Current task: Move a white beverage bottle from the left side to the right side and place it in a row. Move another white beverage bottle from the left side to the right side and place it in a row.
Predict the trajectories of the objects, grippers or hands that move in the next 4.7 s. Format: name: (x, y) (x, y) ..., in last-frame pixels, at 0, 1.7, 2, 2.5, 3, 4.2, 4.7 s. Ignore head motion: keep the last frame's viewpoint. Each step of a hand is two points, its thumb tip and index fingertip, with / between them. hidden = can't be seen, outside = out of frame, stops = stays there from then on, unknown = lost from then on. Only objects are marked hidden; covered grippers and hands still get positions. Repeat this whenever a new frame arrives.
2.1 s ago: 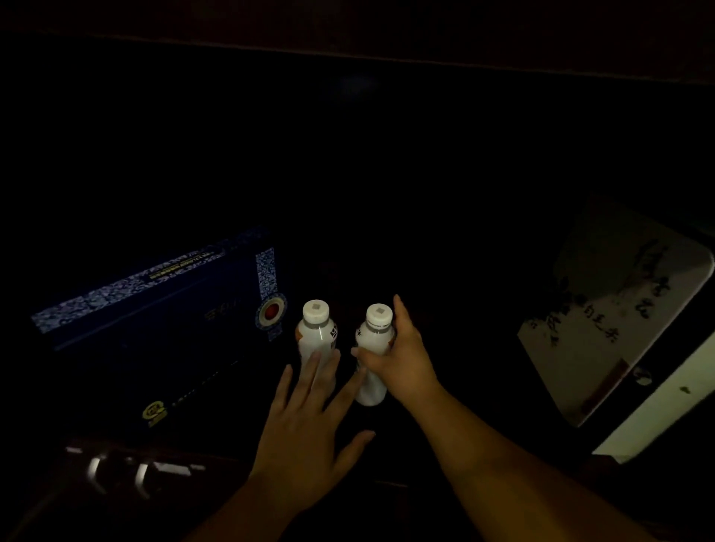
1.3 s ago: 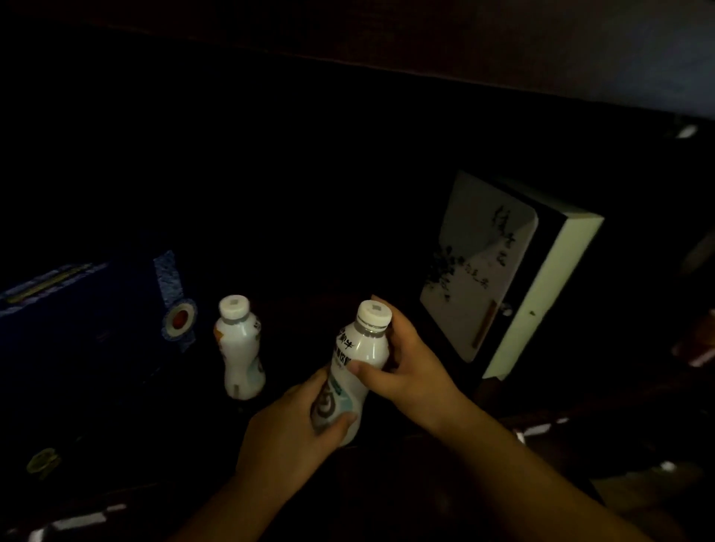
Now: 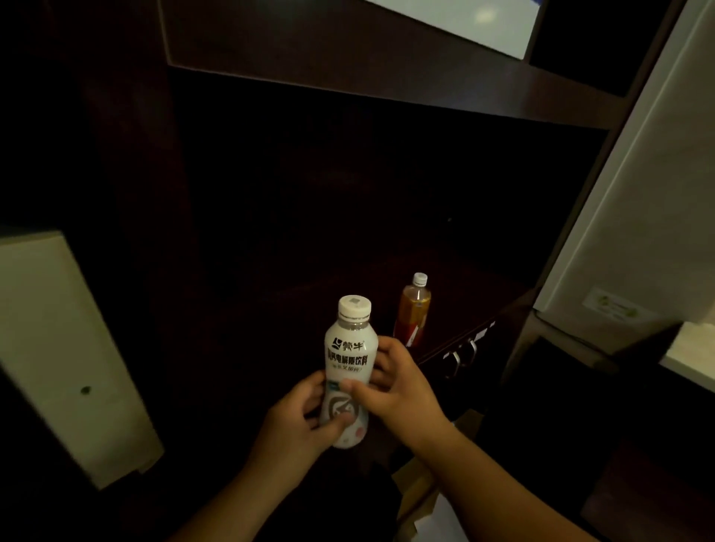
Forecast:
white beverage bottle: (350, 371) (385, 318) stops
left hand: (349, 420)/(332, 373) (399, 338)/(374, 321) (398, 337)/(375, 320) (396, 356)/(371, 329) outside outside outside
right hand: (347, 390)/(361, 348) (406, 354)/(403, 320) (408, 351)/(403, 318) (407, 376)/(395, 348) outside outside outside

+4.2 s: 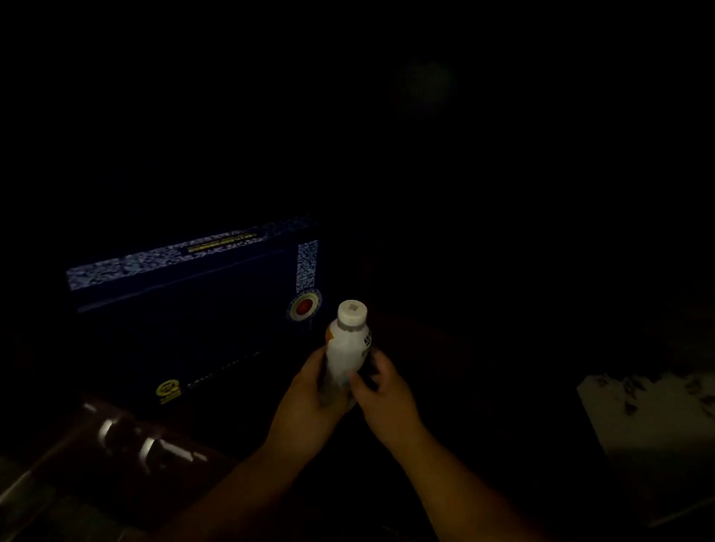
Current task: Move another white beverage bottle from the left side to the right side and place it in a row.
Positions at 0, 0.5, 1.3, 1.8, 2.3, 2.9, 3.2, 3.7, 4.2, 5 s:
white beverage bottle: (346, 352) (480, 433) outside outside outside outside outside outside outside outside
left hand: (353, 385)/(345, 346) (489, 505)/(481, 408) unknown
right hand: (345, 372)/(355, 342) (471, 455)/(497, 421) unknown

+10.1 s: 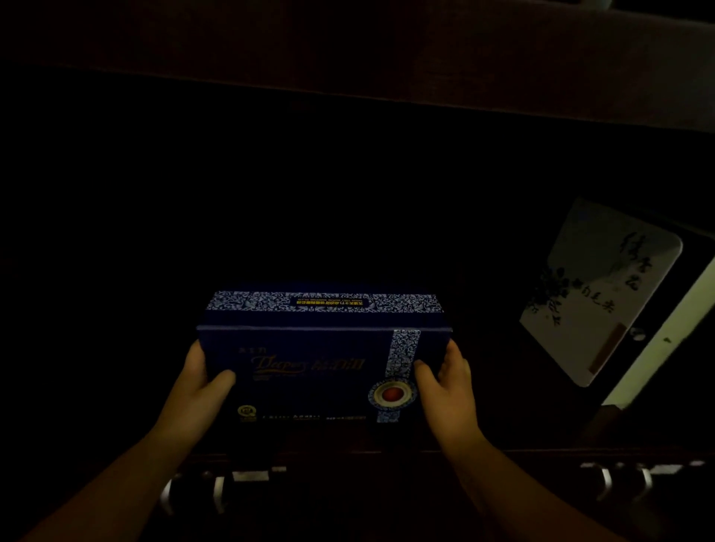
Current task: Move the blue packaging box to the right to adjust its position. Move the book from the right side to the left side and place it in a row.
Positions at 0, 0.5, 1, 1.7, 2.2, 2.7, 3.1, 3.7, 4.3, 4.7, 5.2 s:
white and blue book-shaped box: (614, 302) (614, 302) (614, 302) (618, 295) (613, 298) (598, 296) (571, 315) (548, 321) (531, 321) stops
left hand: (230, 372)/(227, 328) (211, 419)/(200, 375) (553, 383)/(563, 326) (555, 261)/(550, 257) (549, 259)/(550, 264) (526, 275)/(518, 281) (508, 318)/(501, 299) (505, 363)/(480, 322) (493, 372)/(461, 326) (494, 377)/(463, 330) (491, 377)/(463, 331)
right hand: (416, 363)/(426, 334) (503, 364)/(517, 336) (692, 356)/(714, 316) (643, 346)/(699, 321) (625, 342)/(699, 321) (640, 346)/(702, 316) (635, 371)/(665, 327) (585, 363)/(613, 324) (583, 362)/(595, 324) (583, 367)/(615, 330) (581, 363)/(597, 325)

